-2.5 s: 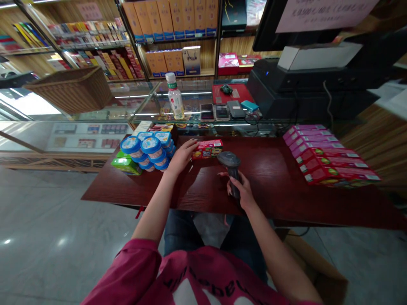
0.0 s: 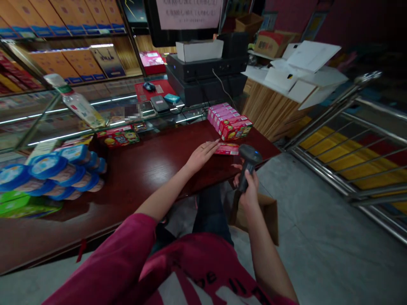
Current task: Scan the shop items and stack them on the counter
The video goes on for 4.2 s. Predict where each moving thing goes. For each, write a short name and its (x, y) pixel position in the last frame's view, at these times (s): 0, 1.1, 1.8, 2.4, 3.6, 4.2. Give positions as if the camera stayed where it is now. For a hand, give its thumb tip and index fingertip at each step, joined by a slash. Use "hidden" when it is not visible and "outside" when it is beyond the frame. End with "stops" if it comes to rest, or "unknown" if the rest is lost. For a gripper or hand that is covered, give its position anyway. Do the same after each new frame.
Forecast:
handheld barcode scanner: (247, 164) (166, 162) (167, 158) (168, 156) (248, 152) (183, 149)
red snack box: (224, 149) (140, 150) (124, 149) (118, 140) stops
red snack box: (237, 129) (237, 129) (237, 129) (237, 129) (239, 130) (147, 152)
left hand: (210, 154)/(219, 146) (131, 164)/(136, 151) (124, 155)/(129, 143) (117, 148)/(122, 134) (226, 137)/(233, 130) (134, 165)/(139, 152)
right hand: (243, 169)/(242, 163) (164, 170)/(166, 167) (165, 164)/(166, 163) (167, 160)/(166, 159) (243, 152)/(242, 152) (182, 154)/(182, 153)

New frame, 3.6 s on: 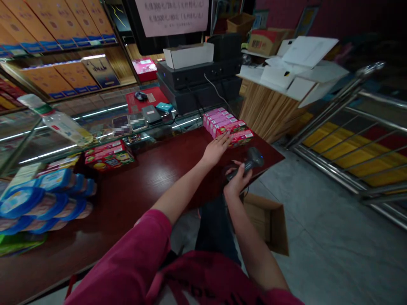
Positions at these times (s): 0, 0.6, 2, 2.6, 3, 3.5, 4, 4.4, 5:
handheld barcode scanner: (249, 164) (177, 166) (155, 182) (157, 181) (187, 163) (249, 153) (249, 154) (176, 168) (173, 169)
red snack box: (237, 138) (138, 170) (121, 169) (109, 167) (106, 165) stops
red snack box: (231, 128) (231, 128) (231, 128) (231, 128) (231, 128) (233, 131) (219, 146) (160, 153) (155, 154)
left hand: (224, 147)/(231, 138) (124, 186)/(130, 171) (116, 177)/(119, 163) (111, 175)/(107, 161) (150, 166)/(149, 149) (222, 137)/(225, 121) (206, 152)/(213, 143) (148, 163)/(152, 153) (143, 165)/(147, 154)
right hand: (243, 164)/(242, 163) (176, 173)/(176, 169) (154, 191)/(158, 188) (155, 189)/(161, 185) (180, 177)/(183, 167) (234, 159)/(244, 154) (233, 160)/(243, 155) (174, 183)/(178, 174) (169, 183)/(175, 175)

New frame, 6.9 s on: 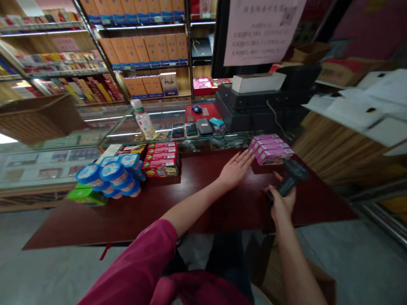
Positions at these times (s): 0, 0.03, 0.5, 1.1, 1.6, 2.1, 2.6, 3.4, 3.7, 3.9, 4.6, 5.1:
handheld barcode scanner: (290, 178) (293, 180) (301, 182) (233, 180) (220, 183) (230, 178) (199, 175) (205, 178) (238, 177) (275, 175) (299, 180) (247, 181)
pink snack box: (275, 156) (275, 156) (282, 156) (206, 163) (198, 164) (199, 175) (169, 187) (158, 176) stops
pink snack box: (272, 147) (272, 147) (272, 147) (272, 147) (272, 147) (272, 147) (272, 147) (272, 147) (272, 147) (272, 147) (273, 152) (214, 163)
left hand: (244, 169)/(253, 156) (251, 167)/(260, 155) (268, 161)/(276, 154) (197, 171)/(204, 162) (190, 171)/(197, 162) (186, 181)/(194, 172) (161, 190)/(171, 178) (158, 184)/(164, 170) (190, 180)/(198, 167) (230, 171)/(241, 160) (260, 158)/(267, 151) (203, 170)/(208, 164)
right hand: (267, 184)/(281, 176) (271, 185)/(285, 177) (280, 186)/(291, 181) (227, 194)/(229, 187) (214, 197)/(219, 187) (219, 190)/(224, 183) (191, 188)/(197, 179) (197, 190)/(202, 181) (231, 183)/(235, 182) (264, 181)/(269, 180) (289, 183)/(290, 183) (242, 190)/(242, 186)

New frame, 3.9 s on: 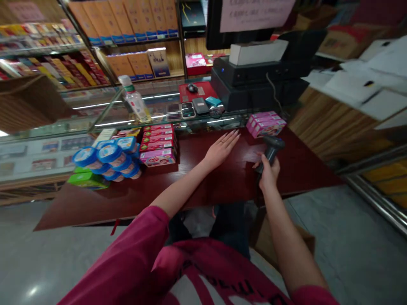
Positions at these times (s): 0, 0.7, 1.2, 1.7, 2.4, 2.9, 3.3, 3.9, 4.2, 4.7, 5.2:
handheld barcode scanner: (272, 150) (294, 153) (245, 156) (229, 161) (232, 162) (203, 169) (209, 168) (285, 145) (286, 144) (284, 148) (229, 162)
pink snack box: (269, 128) (271, 129) (212, 144) (204, 142) (191, 170) (163, 175) (158, 167) stops
pink snack box: (265, 119) (265, 119) (265, 119) (265, 119) (265, 119) (265, 119) (265, 119) (265, 119) (266, 123) (251, 135) (214, 144)
left hand: (228, 149)/(239, 137) (257, 136)/(264, 129) (201, 151)/(207, 144) (193, 150)/(198, 142) (175, 175)/(182, 165) (154, 182)/(160, 170) (150, 174)/(153, 162) (235, 157)/(244, 143) (256, 134)/(265, 120) (240, 139)/(247, 132) (203, 151)/(209, 142)
right hand: (261, 155)/(265, 155) (284, 156)/(286, 157) (240, 165)/(240, 162) (224, 172)/(226, 168) (224, 170)/(227, 167) (198, 180)/(202, 175) (204, 177)/(207, 172) (273, 148)/(279, 149) (277, 146)/(280, 147) (277, 151)/(279, 151) (226, 172)/(229, 167)

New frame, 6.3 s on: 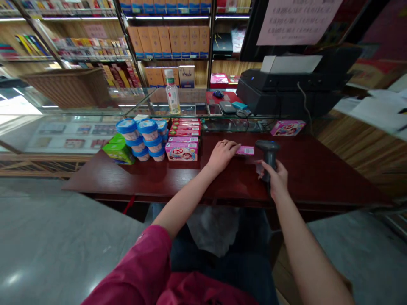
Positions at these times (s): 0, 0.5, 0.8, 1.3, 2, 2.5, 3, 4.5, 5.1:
handheld barcode scanner: (268, 155) (221, 145) (232, 146) (314, 143) (328, 143) (310, 142) (260, 152) (223, 151) (241, 152)
pink snack box: (240, 151) (188, 163) (182, 157) stops
pink snack box: (287, 128) (287, 128) (287, 128) (287, 128) (291, 126) (259, 140) (235, 138) (181, 166) (191, 168)
left hand: (233, 151)/(240, 144) (182, 163)/(191, 154) (174, 160)/(183, 151) (239, 167)/(252, 157) (283, 131)/(292, 122) (252, 141)/(258, 134) (228, 140)/(233, 133) (166, 169)/(173, 158) (178, 177)/(182, 167)
right hand: (260, 161)/(265, 160) (216, 153)/(220, 151) (227, 151)/(229, 149) (299, 146)/(307, 142) (314, 143)/(319, 142) (302, 145)/(301, 143) (253, 158)/(254, 155) (216, 155)/(218, 151) (235, 153)/(237, 151)

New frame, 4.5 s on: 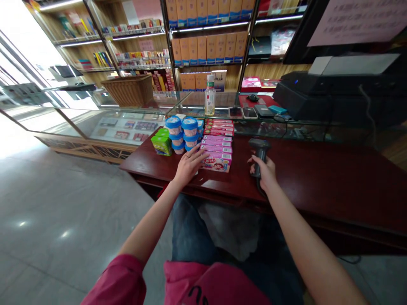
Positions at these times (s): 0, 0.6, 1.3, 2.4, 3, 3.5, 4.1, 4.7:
handheld barcode scanner: (259, 152) (280, 156) (304, 156) (366, 156) (357, 154) (324, 153) (295, 159) (294, 158)
pink snack box: (216, 149) (216, 149) (216, 149) (216, 149) (216, 149) (216, 149) (249, 160) (262, 143)
pink snack box: (215, 162) (227, 164) (270, 143) (325, 139) (326, 135) stops
left hand: (202, 163)/(209, 154) (213, 171)/(219, 162) (258, 145)/(265, 142) (308, 141)/(319, 134) (305, 145)/(325, 132) (238, 158)/(242, 141) (237, 163)/(242, 155) (253, 145)/(257, 142)
right hand: (252, 156)/(254, 153) (273, 157)/(274, 155) (294, 161)/(296, 159) (347, 153)/(352, 157) (344, 152)/(347, 155) (312, 158)/(315, 156) (291, 166)/(286, 159) (286, 165)/(288, 163)

